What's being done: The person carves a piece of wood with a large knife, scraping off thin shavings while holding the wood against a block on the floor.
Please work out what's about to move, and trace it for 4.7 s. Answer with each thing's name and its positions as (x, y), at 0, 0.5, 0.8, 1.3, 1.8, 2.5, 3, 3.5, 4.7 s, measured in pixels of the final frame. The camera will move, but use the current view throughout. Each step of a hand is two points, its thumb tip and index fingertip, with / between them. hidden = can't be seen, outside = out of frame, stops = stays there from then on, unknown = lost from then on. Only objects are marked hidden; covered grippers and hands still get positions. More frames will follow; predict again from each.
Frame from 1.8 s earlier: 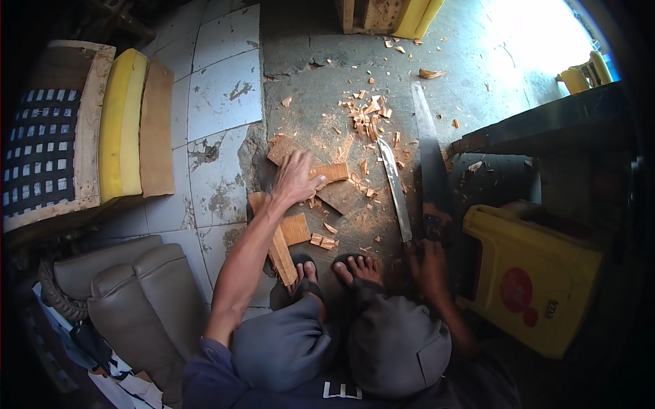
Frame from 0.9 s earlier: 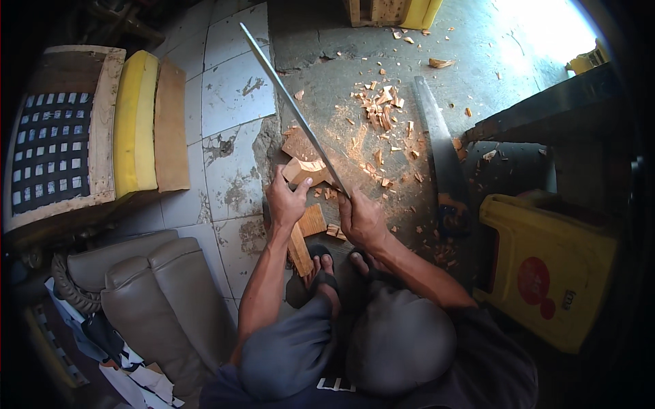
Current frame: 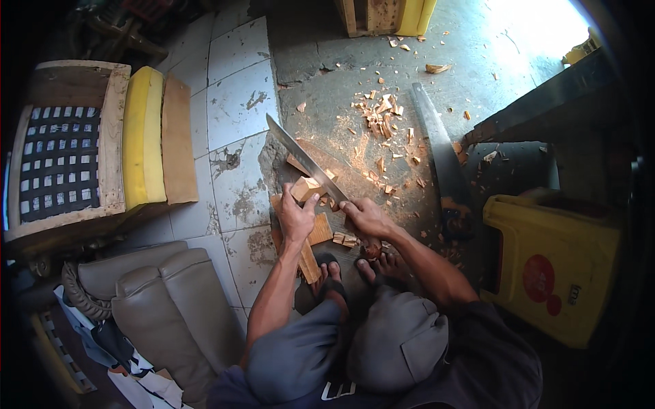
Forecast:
large long-bladed knife: (317, 173) (316, 167) (317, 169) (306, 156) (310, 167) (326, 165) (317, 164) (324, 136) (330, 176)
curved carved piece of wood: (309, 187) (307, 189) (312, 188) (311, 187) (313, 186) (313, 186) (313, 190) (322, 181) (324, 186)
right hand: (343, 206)/(344, 209) (343, 203)/(342, 202) (345, 205)/(347, 201) (341, 201)/(343, 201) (340, 200)/(342, 197) (346, 202)/(349, 204) (342, 204)/(343, 201) (354, 195)/(353, 189) (353, 205)/(357, 202)

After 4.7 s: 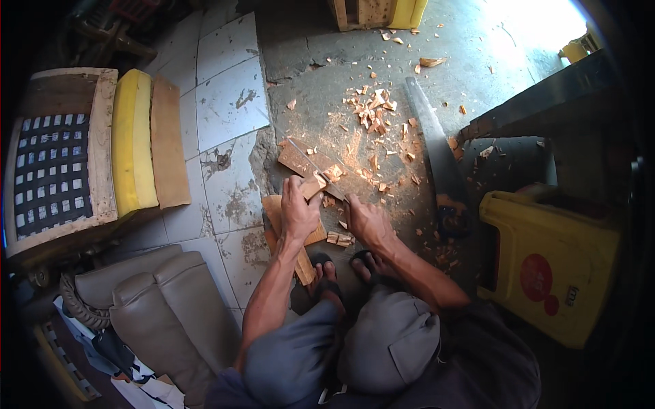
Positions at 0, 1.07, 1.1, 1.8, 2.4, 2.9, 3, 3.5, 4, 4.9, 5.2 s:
large long-bladed knife: (321, 174) (322, 171) (317, 167) (311, 156) (320, 169) (325, 173) (320, 171) (324, 171) (329, 179) (326, 167) (316, 167)
curved carved piece of wood: (315, 184) (313, 182) (313, 183) (314, 186) (318, 195) (315, 194) (316, 197) (319, 190) (321, 188) (315, 186) (314, 185)
left hand: (318, 192)/(304, 181) (315, 192)/(302, 180) (314, 193)/(302, 180) (313, 201)/(303, 188) (315, 206)/(311, 189) (312, 205)/(306, 188) (312, 205)/(307, 190) (317, 200)/(310, 185) (326, 198)/(311, 187) (320, 194)/(302, 187) (321, 193)/(302, 188)

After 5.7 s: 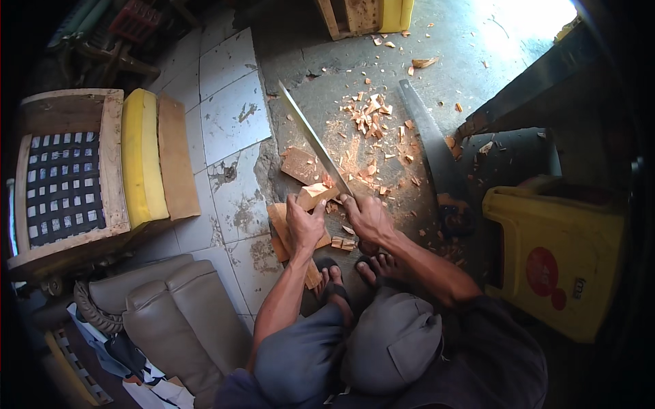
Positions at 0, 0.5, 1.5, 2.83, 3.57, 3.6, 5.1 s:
large long-bladed knife: (325, 158) (329, 180) (306, 163) (320, 161) (318, 152) (330, 174) (329, 174)
left hand: (323, 201)/(305, 197) (324, 201)/(306, 195) (315, 198)/(300, 191) (313, 193)/(298, 190) (317, 195)/(304, 188) (318, 194)/(304, 186) (323, 208)/(318, 191)
right hand: (346, 195)/(348, 202) (346, 205)/(355, 207) (340, 203)/(344, 201) (344, 198)/(348, 195) (349, 193)/(351, 193) (350, 193)/(352, 192) (354, 204)/(360, 209)

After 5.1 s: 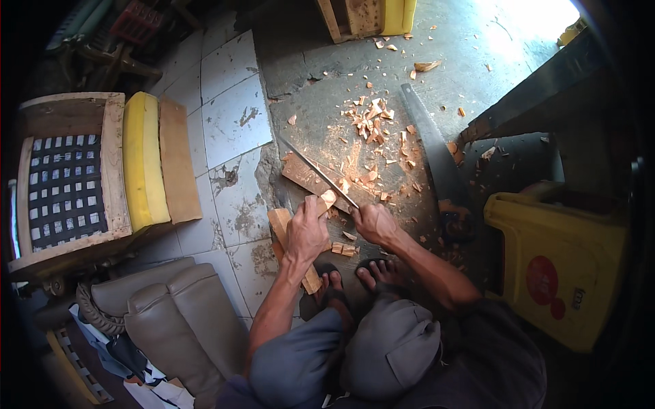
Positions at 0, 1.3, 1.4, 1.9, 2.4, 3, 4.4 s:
large long-bladed knife: (327, 181) (355, 164) (359, 173) (350, 177) (327, 161) (315, 183) (335, 182)
curved carved piece of wood: (324, 201) (342, 203) (343, 205) (342, 212) (314, 196) (312, 204) (330, 185)
left hand: (322, 216)/(317, 198) (336, 224)/(340, 206) (342, 232)/(343, 212) (323, 194)/(314, 179) (307, 210)/(294, 196) (313, 216)/(296, 207) (339, 204)/(321, 201)
right hand: (353, 210)/(360, 216) (354, 206)/(359, 206) (355, 213)/(358, 215) (379, 230)/(366, 213) (353, 219)/(352, 208) (345, 220)/(347, 219) (361, 213)/(364, 209)

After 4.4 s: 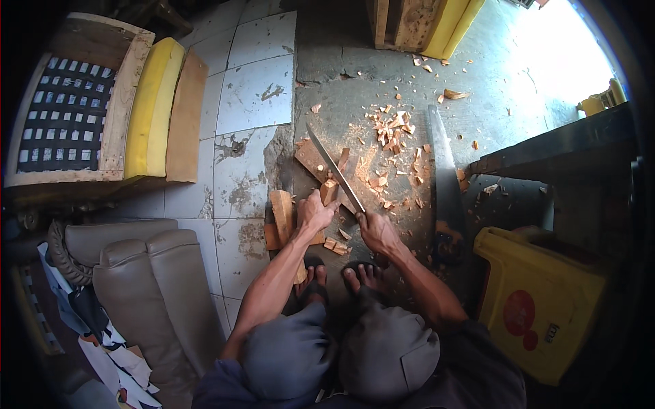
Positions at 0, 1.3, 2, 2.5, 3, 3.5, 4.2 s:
large long-bladed knife: (341, 179) (343, 176) (336, 155) (337, 157) (343, 170) (356, 150) (348, 149)
right hand: (360, 214)/(362, 212) (361, 212)/(363, 213) (358, 203)/(358, 201) (361, 196)/(359, 202) (356, 205)/(360, 204) (360, 209)/(363, 206) (364, 204)/(363, 201)

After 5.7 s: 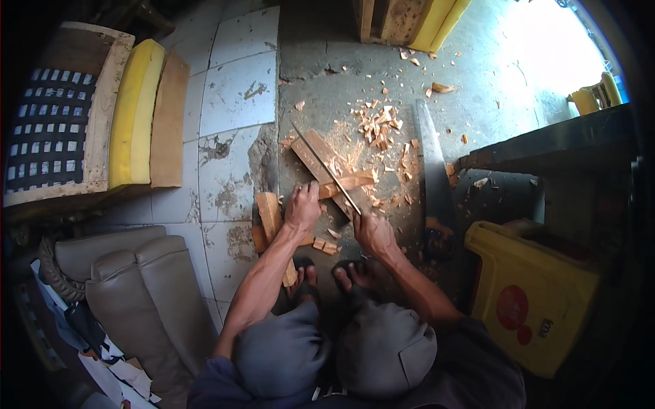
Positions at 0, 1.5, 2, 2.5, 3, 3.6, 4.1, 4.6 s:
large long-bladed knife: (333, 177) (334, 175) (341, 180) (337, 170) (355, 153) (329, 179) (344, 174) (324, 178)
curved carved piece of wood: (342, 184) (342, 183) (346, 176) (345, 176) (328, 181) (325, 186) (325, 184) (320, 186)
left hand: (318, 200)/(315, 186) (318, 201)/(316, 188) (328, 198)/(320, 190) (326, 196)/(318, 187) (324, 206)/(320, 200) (325, 208)/(318, 201) (322, 207)/(317, 197) (310, 206)/(305, 195)
right hand: (355, 213)/(358, 210) (354, 210)/(360, 212) (353, 211)/(358, 207) (354, 205)/(357, 208) (366, 197)/(361, 201) (349, 204)/(354, 208) (361, 207)/(364, 209) (343, 203)/(345, 212)

